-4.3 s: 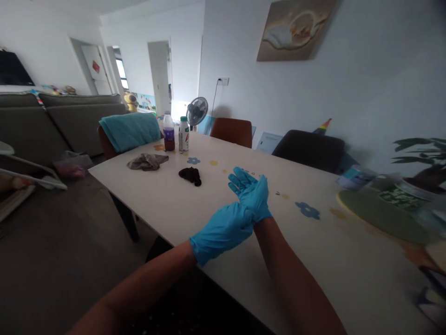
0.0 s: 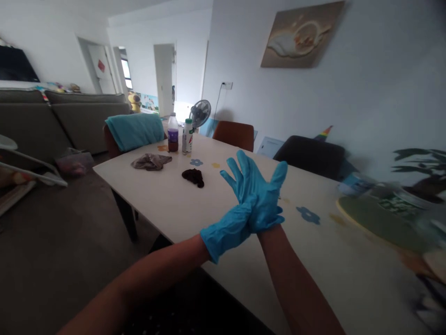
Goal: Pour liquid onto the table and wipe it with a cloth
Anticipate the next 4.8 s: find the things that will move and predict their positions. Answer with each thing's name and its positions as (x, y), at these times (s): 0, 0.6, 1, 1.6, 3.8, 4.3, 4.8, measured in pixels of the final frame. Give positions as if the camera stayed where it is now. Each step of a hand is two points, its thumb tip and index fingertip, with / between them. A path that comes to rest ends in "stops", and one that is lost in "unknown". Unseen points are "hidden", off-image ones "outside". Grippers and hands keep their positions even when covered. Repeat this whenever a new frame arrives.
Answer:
small black cloth: (193, 177) (193, 177) (193, 177) (193, 177) (189, 176) (251, 188) (251, 200)
left hand: (257, 200)/(272, 202) (271, 215)/(266, 206) (263, 227)/(260, 229) (261, 230)/(258, 233) unknown
right hand: (281, 161)/(243, 150) (275, 169)/(263, 164) (268, 166)/(262, 165) (313, 162)/(274, 146) (189, 176)/(187, 172) (250, 189)/(252, 186) (250, 201)/(252, 198)

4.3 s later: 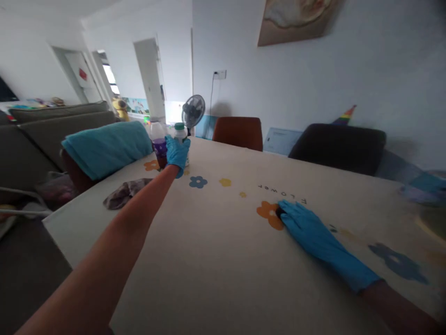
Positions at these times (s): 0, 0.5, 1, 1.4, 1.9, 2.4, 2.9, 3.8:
white bottle with green cap: (180, 145) (182, 145) (201, 160) (244, 201) (316, 251) outside (402, 331) (369, 254)
small black cloth: (282, 213) (290, 240) (290, 224) (299, 245) (371, 311) stops
right hand: (280, 215)/(277, 205) (289, 243)/(284, 227) (289, 225)/(287, 213) (296, 246)/(287, 226) (354, 247)/(327, 219) outside/(367, 211) outside/(384, 215) (420, 202)/(382, 202)

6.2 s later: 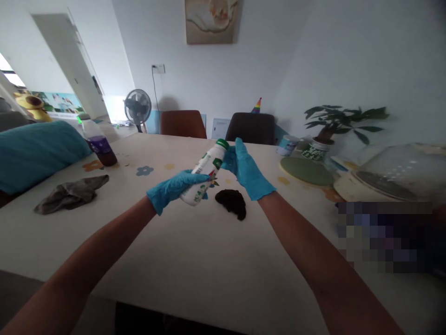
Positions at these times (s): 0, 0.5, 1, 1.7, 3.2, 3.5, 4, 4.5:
white bottle with green cap: (205, 173) (193, 169) (204, 156) (182, 157) (160, 163) (169, 155) (191, 175) (213, 175)
small black cloth: (231, 202) (223, 198) (228, 201) (232, 205) (240, 210) (241, 210) (240, 210) (246, 218)
left hand: (209, 175)/(209, 176) (197, 172)/(194, 172) (208, 163)/(201, 160) (187, 161)/(178, 158) (166, 169)/(157, 164) (173, 161)/(164, 158) (192, 183)/(185, 175) (218, 183)/(209, 173)
right hand: (232, 142)/(220, 151) (217, 201)/(218, 189) (224, 205)/(224, 193) (229, 208)/(230, 195) (239, 213)/(239, 199) (239, 213)/(239, 200) (239, 212)/(239, 199) (245, 220)/(242, 205)

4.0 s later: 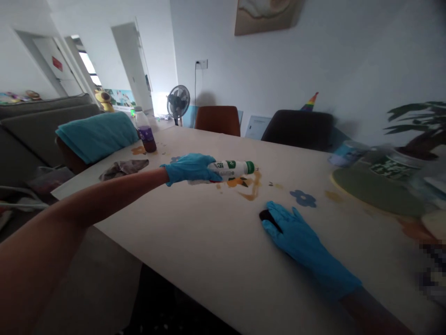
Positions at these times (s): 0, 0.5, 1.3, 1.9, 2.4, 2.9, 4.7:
white bottle with green cap: (220, 171) (243, 175) (228, 154) (218, 142) (219, 146) (215, 172) (178, 137)
small black cloth: (268, 218) (275, 229) (272, 229) (275, 228) (274, 228) (275, 228) (230, 236)
left hand: (220, 179)/(214, 170) (247, 184)/(239, 172) (234, 160)/(224, 156) (222, 149)/(216, 144) (223, 152)/(218, 145) (214, 180)/(211, 169) (131, 171)/(133, 163)
right hand: (267, 220)/(268, 206) (272, 230)/(271, 213) (271, 232)/(271, 215) (275, 230)/(274, 216) (278, 232)/(274, 217) (276, 229)/(276, 215) (239, 237)/(226, 227)

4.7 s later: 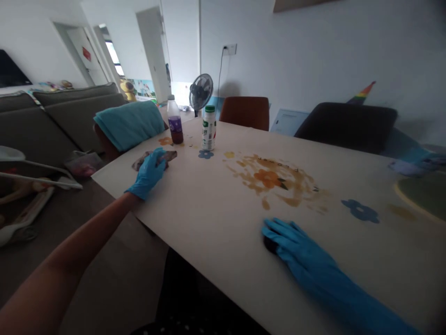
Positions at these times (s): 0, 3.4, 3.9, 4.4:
small black cloth: (271, 244) (332, 187) (280, 237) (311, 206)
right hand: (280, 246)/(261, 232) (334, 187)/(331, 183) (279, 243)/(276, 220) (312, 209)/(311, 196)

